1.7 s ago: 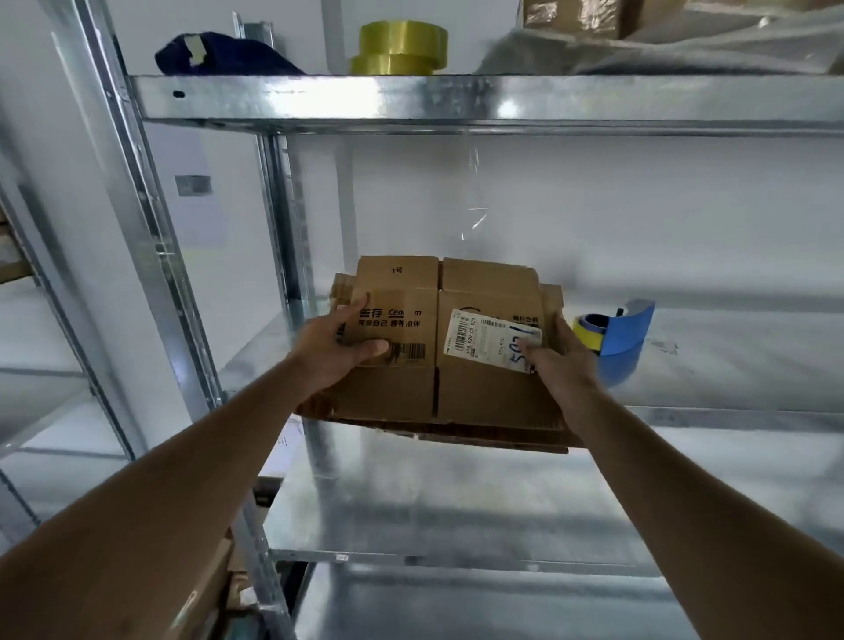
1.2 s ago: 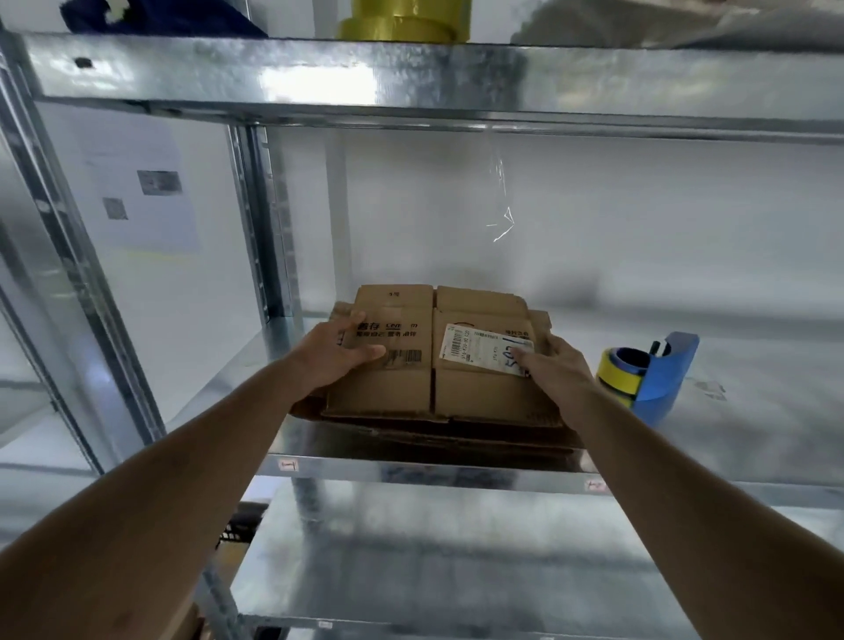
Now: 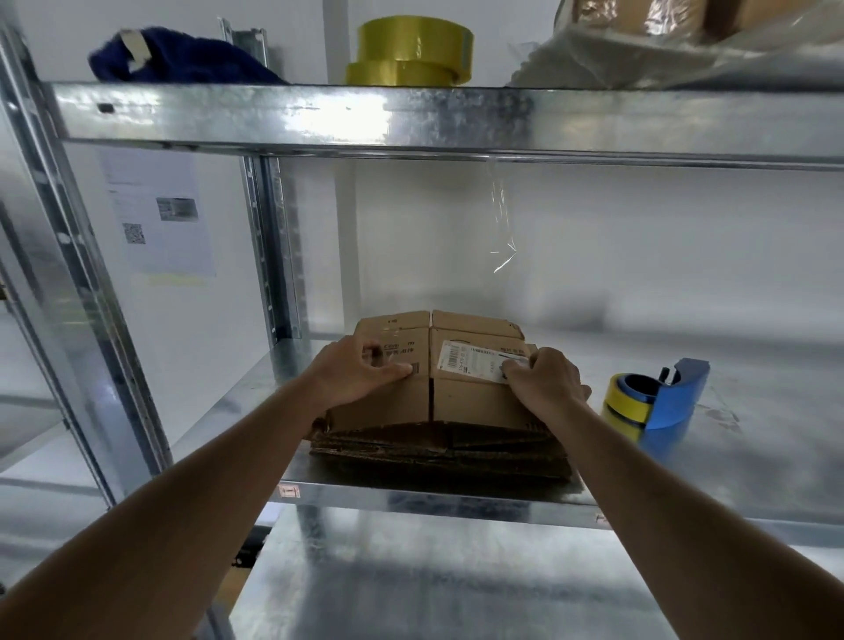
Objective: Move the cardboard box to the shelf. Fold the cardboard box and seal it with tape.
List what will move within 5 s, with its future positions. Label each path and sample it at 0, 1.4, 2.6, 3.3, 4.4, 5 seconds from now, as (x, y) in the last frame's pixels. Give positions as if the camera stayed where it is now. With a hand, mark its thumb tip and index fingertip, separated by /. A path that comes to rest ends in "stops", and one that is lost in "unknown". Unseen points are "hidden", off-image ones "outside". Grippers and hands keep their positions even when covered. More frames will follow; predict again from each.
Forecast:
small cardboard box with white shipping label: (438, 369) (755, 561) outside outside outside outside
left hand: (413, 366)/(393, 348) outside/(574, 373) outside outside outside outside
right hand: (511, 365)/(520, 372) outside outside outside outside outside

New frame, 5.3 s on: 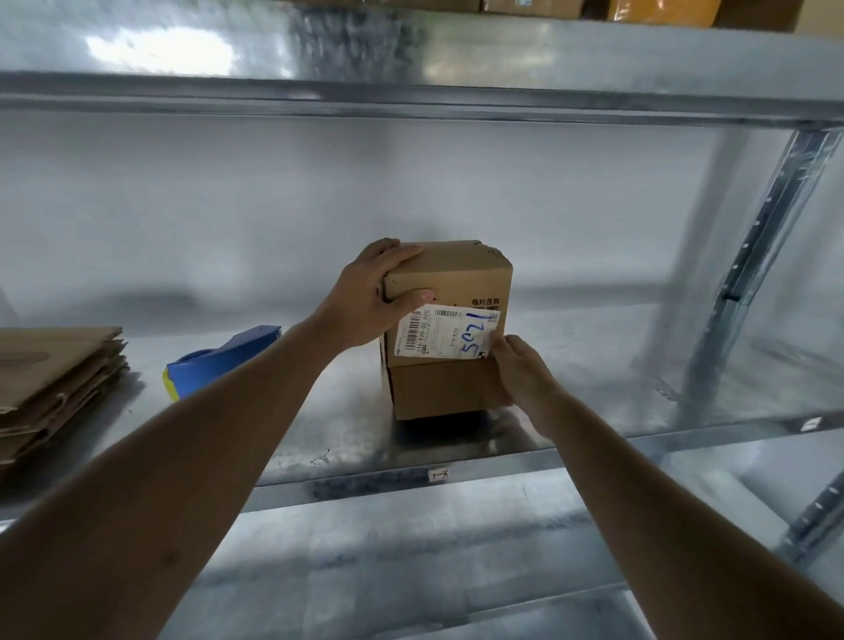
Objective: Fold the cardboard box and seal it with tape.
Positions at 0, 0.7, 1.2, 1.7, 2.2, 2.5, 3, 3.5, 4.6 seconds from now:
small cardboard box with white shipping label: (447, 327) (470, 325) (485, 335) (499, 347) (502, 375) (484, 368) (462, 355) (450, 347) (464, 356)
left hand: (426, 293)/(418, 246) (449, 291)/(441, 246) (470, 306)/(461, 258) (487, 323)/(475, 268) (490, 351)/(475, 297) (465, 321)/(465, 296) (435, 290)/(466, 296) (428, 287)/(452, 294) (436, 291)/(435, 283)
right hand: (494, 328)/(483, 344) (519, 325)/(505, 343) (534, 329)/(521, 342) (564, 297)/(577, 298) (526, 299)/(552, 297) (520, 290)/(538, 287) (437, 296)/(447, 290) (450, 304)/(455, 301) (454, 356)/(465, 302)

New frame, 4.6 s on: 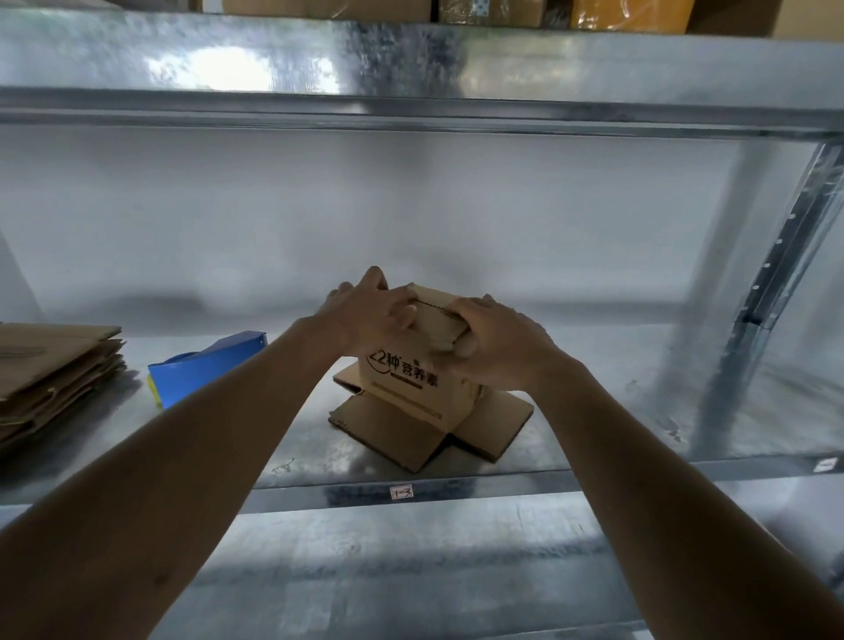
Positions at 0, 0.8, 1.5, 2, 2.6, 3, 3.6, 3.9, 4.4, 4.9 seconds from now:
small cardboard box with white shipping label: (425, 371) (382, 373) (353, 372) (367, 367) stops
blue tape dispenser with yellow tape roll: (206, 368) (196, 375) (236, 322) (290, 289) (307, 295) (303, 286) (231, 259) (264, 259) (294, 281) (297, 284)
left hand: (412, 303)/(415, 294) (256, 345)/(256, 311) (221, 337)/(230, 296) (268, 301)/(290, 255) (293, 296)/(320, 258) (305, 289)/(331, 244) (231, 263)/(249, 219) (262, 274)/(280, 219) (291, 289)/(312, 240) (292, 292)/(313, 244)
right hand: (419, 370)/(441, 315) (387, 315)/(394, 305) (365, 317)/(372, 332) (357, 291)/(353, 264) (384, 287)/(388, 306) (389, 284)/(390, 309) (376, 283)/(378, 302) (359, 271)/(353, 274) (377, 276)/(364, 286) (382, 279)/(372, 281)

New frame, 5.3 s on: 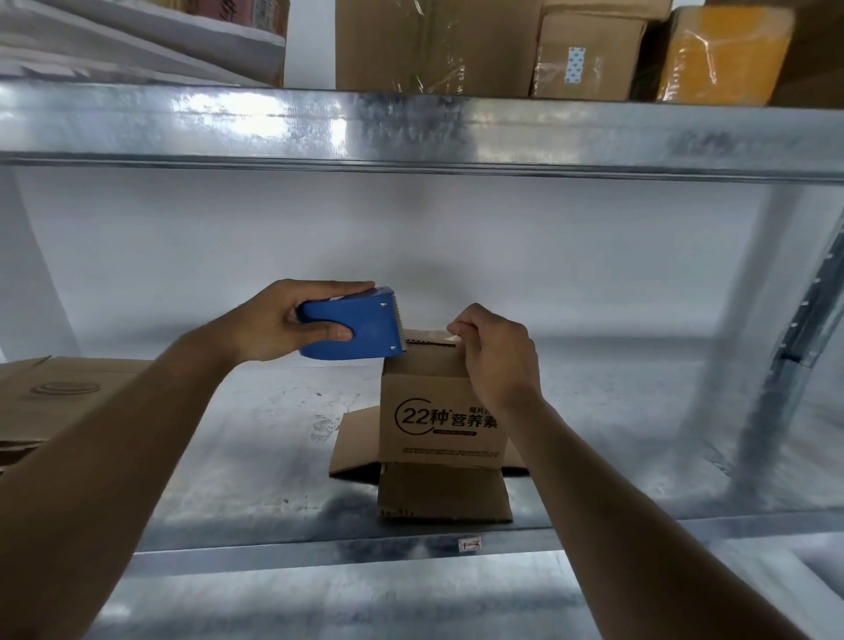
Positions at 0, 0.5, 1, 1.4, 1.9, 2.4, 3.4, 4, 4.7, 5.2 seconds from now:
blue tape dispenser with yellow tape roll: (351, 325) (325, 324) (333, 323) (339, 322) (309, 341) (265, 338) (368, 283) (368, 312) (365, 315) (364, 326)
left hand: (342, 329)/(365, 283) (336, 316)/(354, 282) (352, 305)/(364, 290) (360, 304)/(370, 294) (315, 334)/(339, 292) (275, 330)/(301, 286) (380, 239)/(395, 232) (407, 269)/(412, 269) (400, 270)/(404, 273) (403, 281)/(403, 283)
right hand: (460, 318)/(454, 329) (453, 319)/(450, 342) (461, 319)/(456, 338) (471, 323)/(469, 343) (464, 317)/(463, 340) (489, 319)/(482, 336) (511, 303)/(512, 318) (531, 304)/(534, 321) (542, 344)/(538, 359) (508, 391)/(512, 410)

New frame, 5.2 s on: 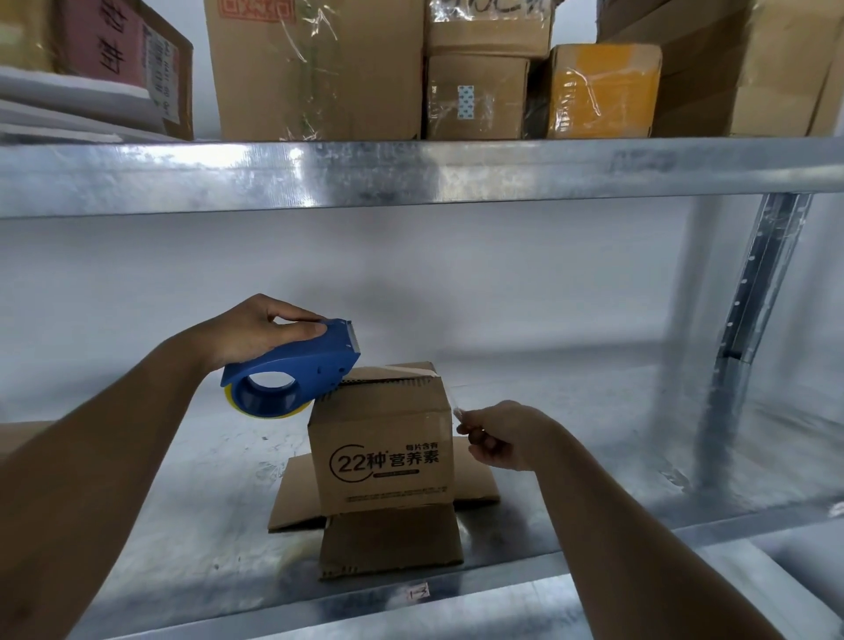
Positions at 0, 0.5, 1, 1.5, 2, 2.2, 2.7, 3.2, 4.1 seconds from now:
small cardboard box with white shipping label: (382, 453) (382, 453) (382, 453) (382, 453) (382, 453) (382, 453) (380, 457) (380, 459) (363, 457)
blue tape dispenser with yellow tape roll: (291, 368) (290, 370) (291, 373) (293, 373) (293, 373) (292, 373) (292, 372) (261, 380) (245, 411)
left hand: (326, 319)/(334, 318) (325, 323)/(331, 324) (325, 329)/(330, 329) (327, 330)/(333, 328) (327, 331)/(333, 330) (327, 331)/(334, 329) (327, 331)/(341, 321) (302, 336)/(312, 337) (266, 372)/(281, 360)
right hand: (455, 418)/(460, 438) (490, 325)/(493, 334) (480, 411)/(482, 423) (467, 405)/(470, 425) (444, 423)/(463, 447) (452, 359)/(452, 348) (381, 396)/(393, 362) (384, 397)/(393, 367) (322, 396)/(317, 359)

